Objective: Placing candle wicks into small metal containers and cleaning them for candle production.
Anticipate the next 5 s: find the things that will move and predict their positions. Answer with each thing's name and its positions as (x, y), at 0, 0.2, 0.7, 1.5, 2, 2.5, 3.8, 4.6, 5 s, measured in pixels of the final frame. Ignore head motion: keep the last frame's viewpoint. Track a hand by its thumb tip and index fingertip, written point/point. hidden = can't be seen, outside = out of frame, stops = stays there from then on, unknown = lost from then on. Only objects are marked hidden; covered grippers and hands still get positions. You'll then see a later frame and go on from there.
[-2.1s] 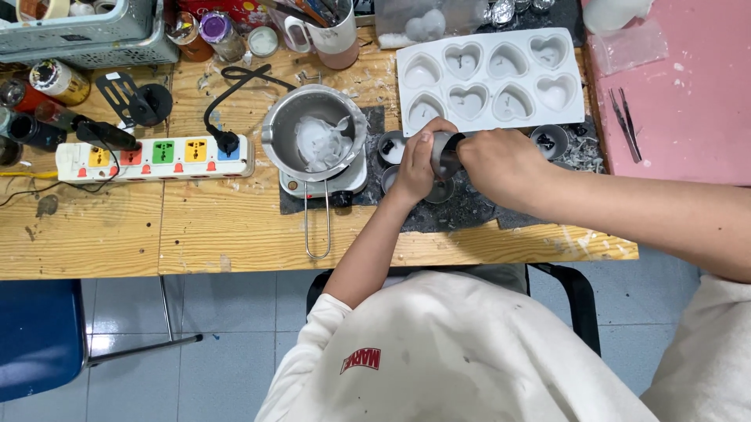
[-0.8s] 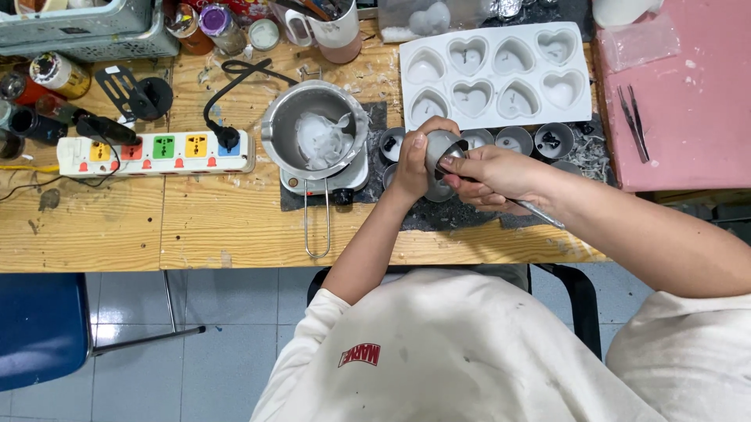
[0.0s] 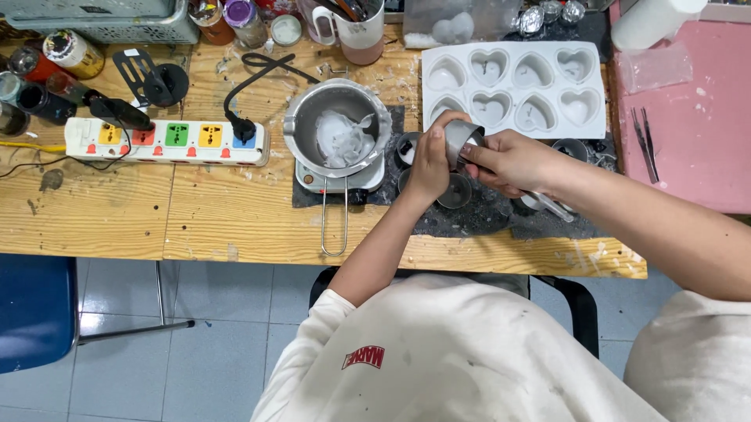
metal spoon: (516, 184) (502, 179) (474, 147) (379, 99) (482, 96) (453, 137) (482, 158) (510, 197) (522, 188)
small metal candle cup: (462, 142) (461, 142) (464, 147) (459, 153) (448, 143) (446, 144) (466, 157) (448, 156) (444, 145)
left hand: (436, 125)/(467, 125) (435, 118)/(470, 126) (440, 122)/(470, 135) (439, 124)/(465, 141) (428, 116)/(465, 127) (430, 117)/(464, 132) (449, 134)/(475, 146) (424, 147)/(456, 134) (412, 141)/(446, 124)
right hand: (462, 150)/(476, 176) (462, 152)/(480, 173) (471, 163)/(490, 171) (367, 126)/(406, 95) (473, 108)/(505, 103) (484, 153)/(486, 146) (466, 166)/(478, 181) (458, 161)/(464, 184) (465, 147)/(472, 175)

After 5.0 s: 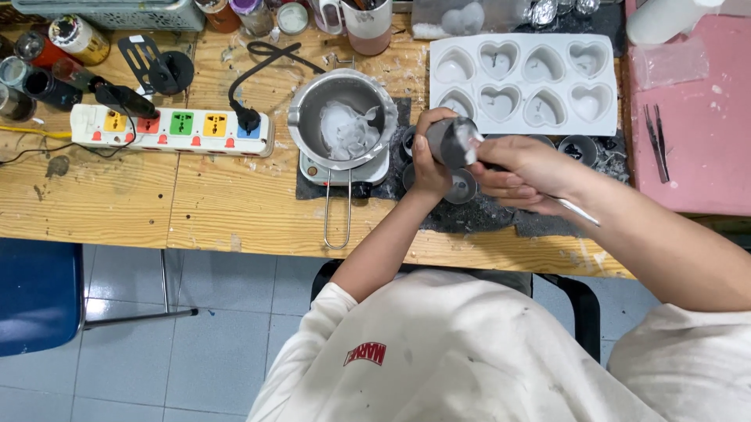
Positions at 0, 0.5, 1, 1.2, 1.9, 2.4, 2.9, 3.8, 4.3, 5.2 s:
metal spoon: (534, 188) (388, 93) (380, 93) (377, 97) (517, 94) (492, 135) (514, 139) (545, 163) (565, 182) (530, 210)
small metal candle cup: (453, 142) (469, 147) (464, 140) (462, 140) (454, 136) (461, 134) (479, 149) (510, 159) (511, 181) (489, 182)
left hand: (421, 137)/(456, 120) (448, 124)/(467, 125) (456, 122)/(459, 108) (449, 119)/(459, 110) (429, 108)/(467, 120) (438, 112)/(468, 116) (466, 127)/(488, 131) (505, 196)/(522, 132) (491, 203)/(529, 160) (497, 202)/(513, 161)
right hand: (475, 144)/(483, 173) (378, 106)/(403, 111) (369, 108)/(407, 88) (376, 114)/(408, 85) (496, 115)/(512, 96) (504, 143)/(510, 128) (501, 150)/(509, 139) (529, 160)/(539, 169) (553, 179)/(542, 186) (533, 214)/(530, 193)

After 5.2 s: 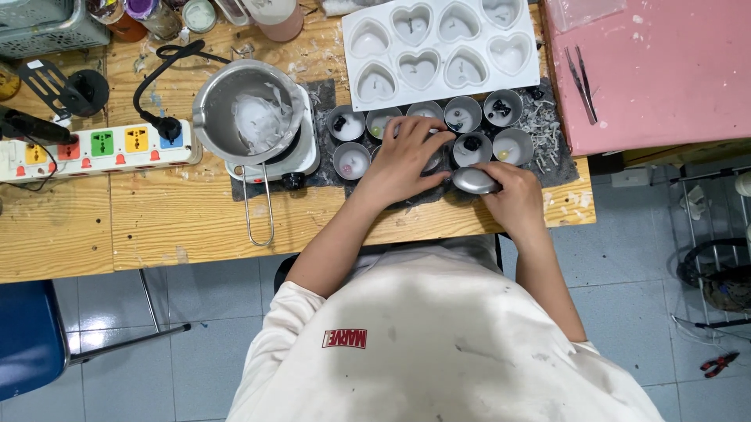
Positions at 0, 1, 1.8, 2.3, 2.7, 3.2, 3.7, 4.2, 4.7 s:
metal spoon: (479, 181) (455, 157) (545, 88) (520, 104) (512, 96) (512, 94) (556, 76) (534, 83) (532, 101)
small metal candle cup: (502, 108) (502, 108) (502, 108) (502, 108) (502, 108) (502, 108) (503, 103) (500, 102) (484, 102)
left hand: (444, 179)/(451, 135) (465, 173)/(454, 133) (467, 172)/(457, 132) (475, 163)/(463, 118) (494, 133)/(498, 79) (501, 128)/(496, 83) (488, 117)/(488, 109) (483, 125)/(484, 113) (479, 121)/(478, 91)
right hand: (483, 185)/(476, 164) (479, 149)/(474, 138) (533, 101)/(545, 85) (511, 113)/(516, 99) (508, 120)/(512, 103) (513, 118)/(517, 101) (532, 90)/(540, 81) (516, 99)/(522, 91) (509, 108)/(512, 92)

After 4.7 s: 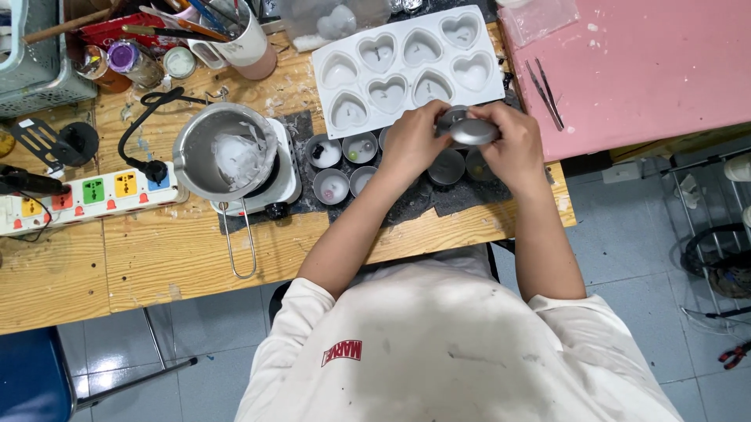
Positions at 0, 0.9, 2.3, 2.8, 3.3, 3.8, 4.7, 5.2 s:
metal spoon: (475, 131) (483, 122) hidden (504, 175) stops
small metal candle cup: (453, 122) (455, 132) (454, 121) (447, 122) (478, 125) (474, 133) stops
white silicone heart mold: (408, 70) (408, 70) (408, 70) (408, 70) (408, 70) (406, 74) (398, 78) (388, 84)
left hand: (452, 139)/(447, 111) (445, 127)/(451, 115) (455, 142)/(439, 114) (438, 120)/(435, 102) (440, 124)/(435, 108) (348, 94)/(351, 88) (329, 86)/(325, 71) (333, 93)/(332, 78)
right hand: (477, 126)/(477, 111) (474, 122)/(477, 114) (456, 137)/(462, 127) (522, 93)/(524, 83) (490, 118)/(493, 112) (492, 75)/(502, 54) (491, 52)/(493, 47) (471, 76)/(483, 60)

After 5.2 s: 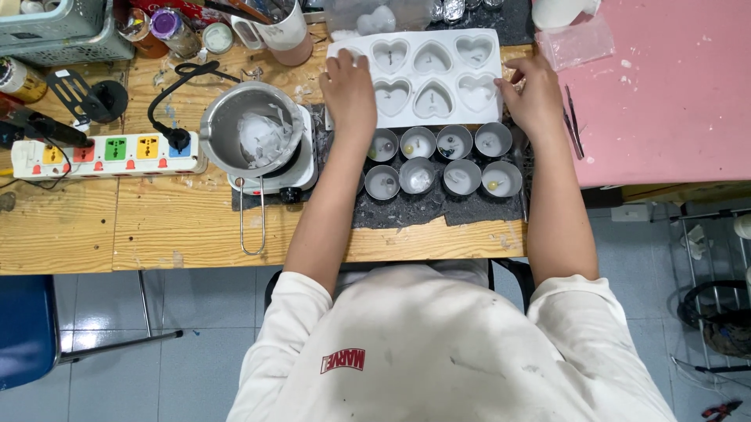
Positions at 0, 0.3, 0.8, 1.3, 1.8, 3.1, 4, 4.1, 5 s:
small metal candle cup: (454, 143) (454, 143) (461, 132) (445, 133) (445, 142) (437, 133) (434, 130) (433, 130) (441, 140)
left hand: (358, 83)/(359, 68) (437, 138)/(435, 120) (460, 184)/(445, 121) (440, 163)/(439, 108) (437, 168)/(439, 114) (429, 156)/(438, 106) (421, 153)/(433, 105) (422, 152)/(432, 104) (442, 163)/(438, 113)
right hand: (495, 83)/(508, 69) (466, 131)/(477, 123) (475, 123)/(486, 121) (444, 136)/(449, 102) (436, 153)/(441, 112) (446, 143)/(451, 121) (442, 149)/(447, 127) (448, 144)/(447, 127) (449, 132)/(463, 105)

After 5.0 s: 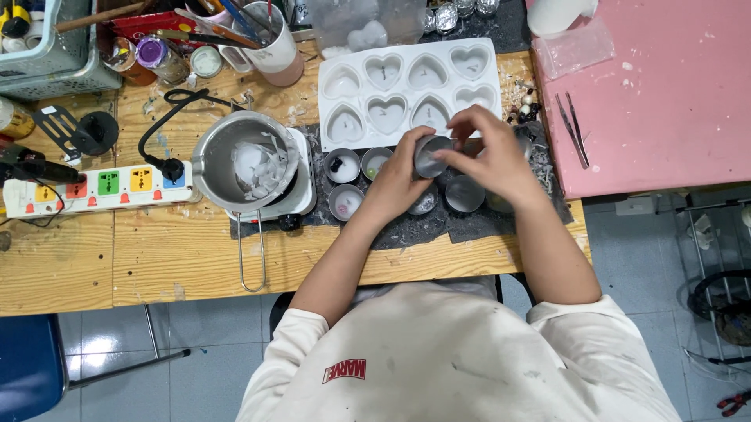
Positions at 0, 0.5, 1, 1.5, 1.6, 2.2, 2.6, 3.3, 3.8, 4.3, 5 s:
small metal candle cup: (433, 156) (439, 160) (431, 153) (429, 152) (427, 148) (439, 151) (455, 147) (453, 154) (453, 154) (453, 154) hidden
small yellow bead: hidden hidden hidden hidden hidden (495, 194) (495, 194) (507, 186) (516, 181) hidden hidden
left hand: (435, 179)/(429, 129) (443, 182)/(435, 135) (435, 174)/(426, 129) (430, 173)/(423, 128) (432, 174)/(420, 126) (439, 177)/(437, 122) (453, 172)/(450, 125) (486, 212)/(497, 173) (492, 215)/(500, 173) (405, 167)/(405, 145) (412, 174)/(411, 145)
right hand: (441, 149)/(454, 121) (441, 150)/(447, 139) (440, 145)/(447, 127) (445, 150)/(449, 141) (465, 138)/(468, 127) (522, 111)/(531, 101) (506, 156)/(513, 144) (502, 203)/(503, 192) (518, 188)/(520, 174) (491, 137)/(496, 124) (421, 172)/(417, 161)

